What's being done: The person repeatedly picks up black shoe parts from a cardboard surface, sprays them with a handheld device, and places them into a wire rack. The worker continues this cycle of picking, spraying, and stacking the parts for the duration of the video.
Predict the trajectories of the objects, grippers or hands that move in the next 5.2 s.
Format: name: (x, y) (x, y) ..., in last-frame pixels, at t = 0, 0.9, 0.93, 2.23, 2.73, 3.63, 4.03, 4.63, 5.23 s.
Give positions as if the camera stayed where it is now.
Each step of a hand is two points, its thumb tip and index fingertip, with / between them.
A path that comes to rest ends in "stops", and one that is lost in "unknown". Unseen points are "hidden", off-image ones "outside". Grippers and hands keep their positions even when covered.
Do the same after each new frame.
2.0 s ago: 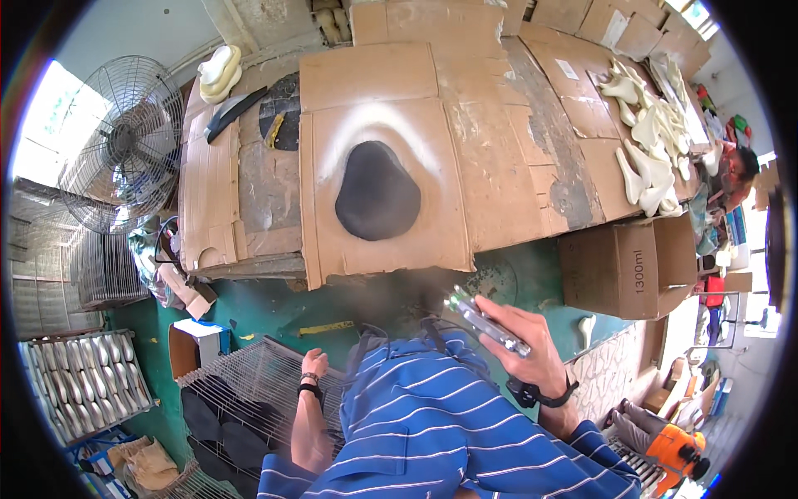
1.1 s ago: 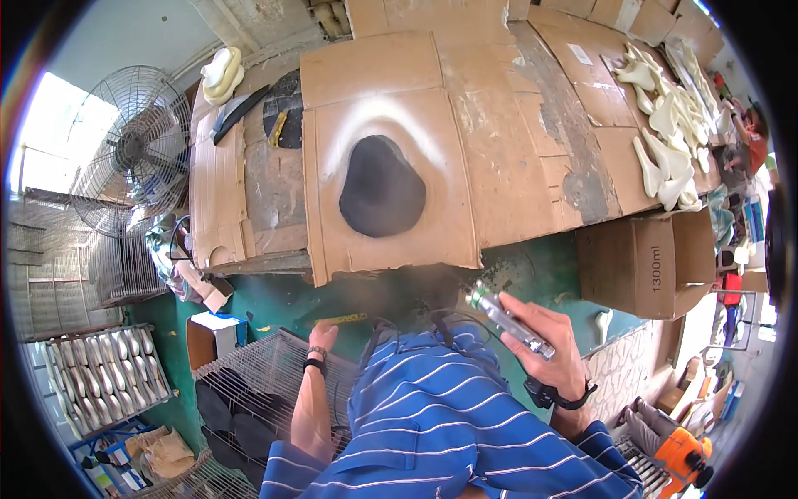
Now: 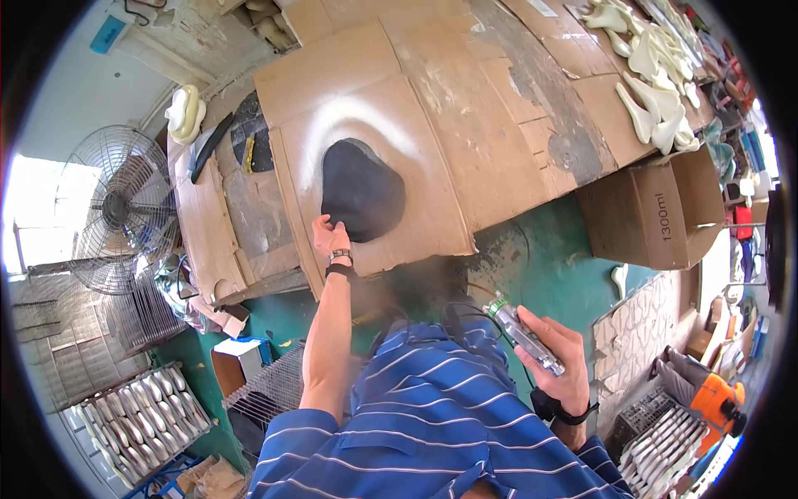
metal spray gun: (521, 336) (513, 323) (512, 322) (392, 437) (396, 467) (403, 480) (419, 463) (418, 439) (446, 366)
black pear-shaped sheet: (362, 191) (296, 139) (292, 141) outside outside outside stops
left hand: (341, 225)/(328, 218) (263, 169)/(258, 143) (256, 173)/(251, 144) outside (511, 490)/outside outside unknown
right hand: (520, 354)/(522, 309) (513, 340)/(512, 297) (512, 339)/(510, 297) (406, 438)/(377, 436) (409, 468)/(383, 466) (410, 482)/(393, 478) (425, 468)/(408, 458) (433, 443)/(404, 435) (462, 370)/(429, 360)

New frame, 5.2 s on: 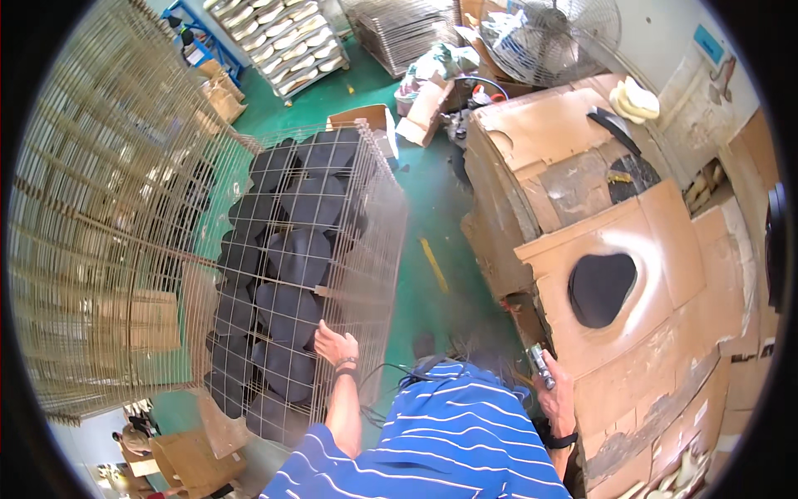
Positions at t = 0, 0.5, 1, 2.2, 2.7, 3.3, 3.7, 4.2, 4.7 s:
metal spray gun: (541, 367) (559, 390) (579, 388) (509, 374) (510, 376) (514, 377) (514, 372) (511, 374) (563, 368)
wire grid shelf: (274, 281) (287, 268) (306, 226) stops
left hand: (345, 333)/(320, 321) (338, 334)/(312, 320) (414, 302)/(411, 297) (337, 349)/(335, 346) (338, 340)/(344, 334) (331, 342)/(339, 335) (328, 343)/(334, 339) (328, 344)/(334, 338) (436, 296)/(436, 291)
right hand: (539, 379)/(545, 353) (554, 400)/(564, 377) (572, 394)/(589, 378) (505, 381)/(517, 361) (506, 380)/(517, 366) (510, 383)/(521, 366) (510, 380)/(521, 362) (509, 381)/(519, 364) (551, 380)/(579, 356)

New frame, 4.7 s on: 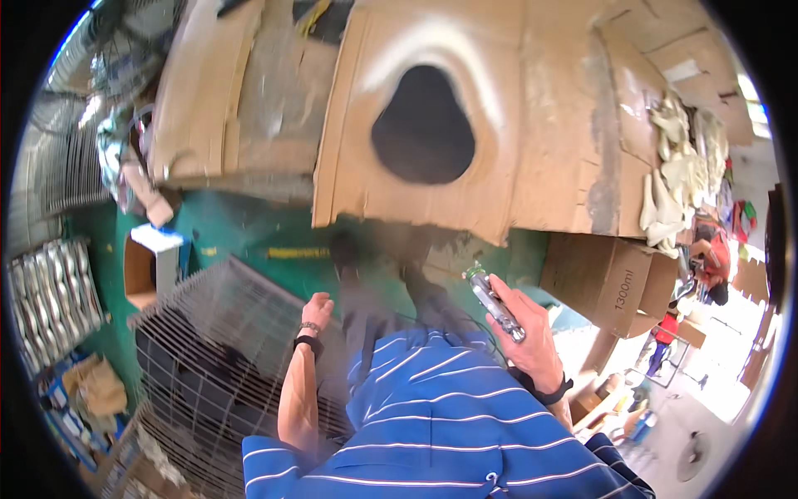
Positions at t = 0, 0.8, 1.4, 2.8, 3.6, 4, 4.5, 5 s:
metal spray gun: (494, 303) (573, 330) (581, 338) (570, 326) (510, 302) (420, 398) (359, 423) (398, 409)
black pear-shaped sheet: (423, 128) (423, 128) (423, 128) (431, 125) (281, 374) outside (367, 494) outside
left hand: (331, 301)/(327, 294) (314, 288)/(312, 286) (318, 273)/(318, 270) (388, 116)/(388, 113) (288, 399)/(280, 388) outside (389, 489)/(391, 494) (371, 498)/outside
right hand: (496, 322)/(496, 277) (559, 343)/(592, 303) (564, 353)/(597, 314) (563, 340)/(581, 309) (522, 311)/(505, 288) (434, 406)/(396, 392) (373, 428)/(342, 418) (410, 413)/(377, 403)

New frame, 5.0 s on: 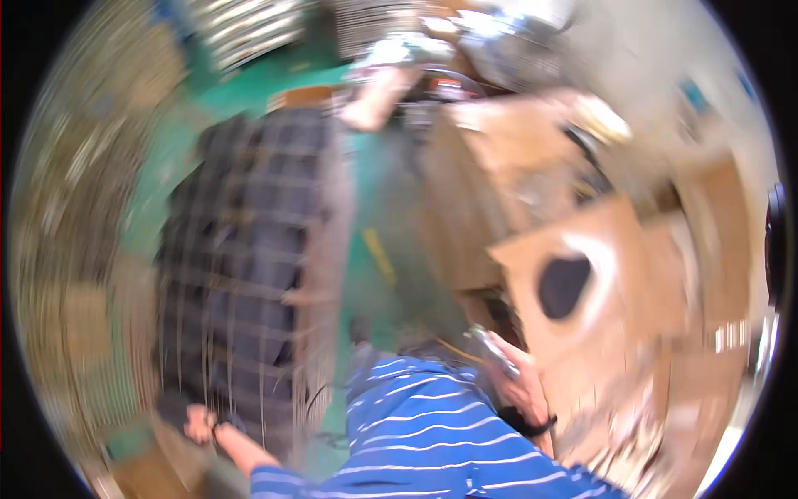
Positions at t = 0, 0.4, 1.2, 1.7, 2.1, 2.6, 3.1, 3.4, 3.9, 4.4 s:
metal spray gun: (494, 352) (590, 387) (591, 412) (596, 403) (584, 411) (579, 438) (583, 424) (581, 402) (557, 358) (485, 332)
black pear-shaped sheet: (562, 286) (562, 286) (562, 286) (562, 286) (562, 286) (562, 286) (568, 284) (583, 257) (337, 209) (167, 331)
left hand: (181, 413)/(181, 421) (292, 281)/(288, 266) (346, 335)/(348, 332) (418, 271)/(417, 265) (489, 280)/(488, 276) (532, 275)/(538, 265) (563, 265)/(563, 262) (570, 249)/(573, 246) (285, 238)/(286, 226) (166, 360)/(167, 354)
right hand: (490, 364)/(492, 333) (580, 395)/(598, 378) (583, 415)/(598, 404) (586, 406)/(606, 395) (577, 415)/(595, 403) (570, 442)/(589, 429) (576, 426)/(593, 418) (577, 407)/(585, 393) (549, 371)/(553, 351) (478, 347)/(479, 317)

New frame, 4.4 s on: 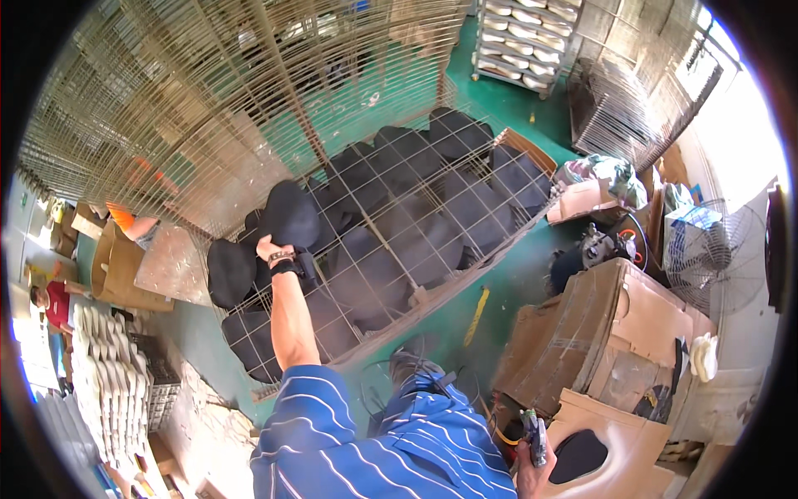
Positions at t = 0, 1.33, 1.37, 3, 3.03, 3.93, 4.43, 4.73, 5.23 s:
metal spray gun: (534, 437) outside outside outside outside outside outside outside outside
black pear-shaped sheet: (577, 457) (577, 457) (577, 457) (577, 457) (577, 457) (577, 457) (574, 448) (575, 448) (603, 468)
left hand: (266, 233)/(271, 230) (471, 364)/(476, 357) (465, 363)/(469, 357) (500, 354)/(501, 352) (501, 357)/(502, 354) (576, 432)/(585, 430) (566, 425)/(578, 414) (567, 424)/(579, 414) (617, 448)/(618, 447)
right hand: (522, 443)/(538, 424) outside outside outside outside outside outside outside outside

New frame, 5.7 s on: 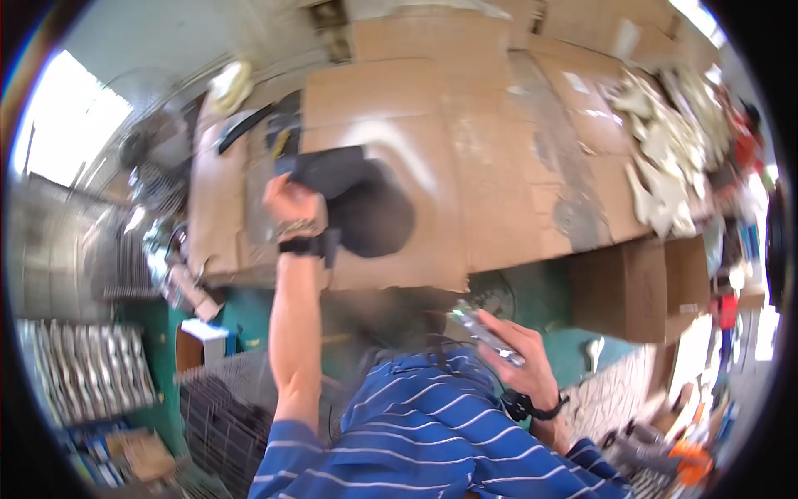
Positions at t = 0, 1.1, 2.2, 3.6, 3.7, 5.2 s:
metal spray gun: (486, 334) (499, 321) (438, 173) hidden hidden hidden
black pear-shaped sheet: (327, 172) (364, 151) (334, 158) outside outside outside
left hand: (288, 180)/(287, 174) (302, 145)/(311, 136) (283, 168)/(296, 142) outside outside outside
right hand: (484, 350)/(483, 315) (482, 336)/(488, 304) (364, 184)/(363, 179) (360, 268)/(347, 248) (360, 279)/(349, 260) (394, 321)/(392, 306)

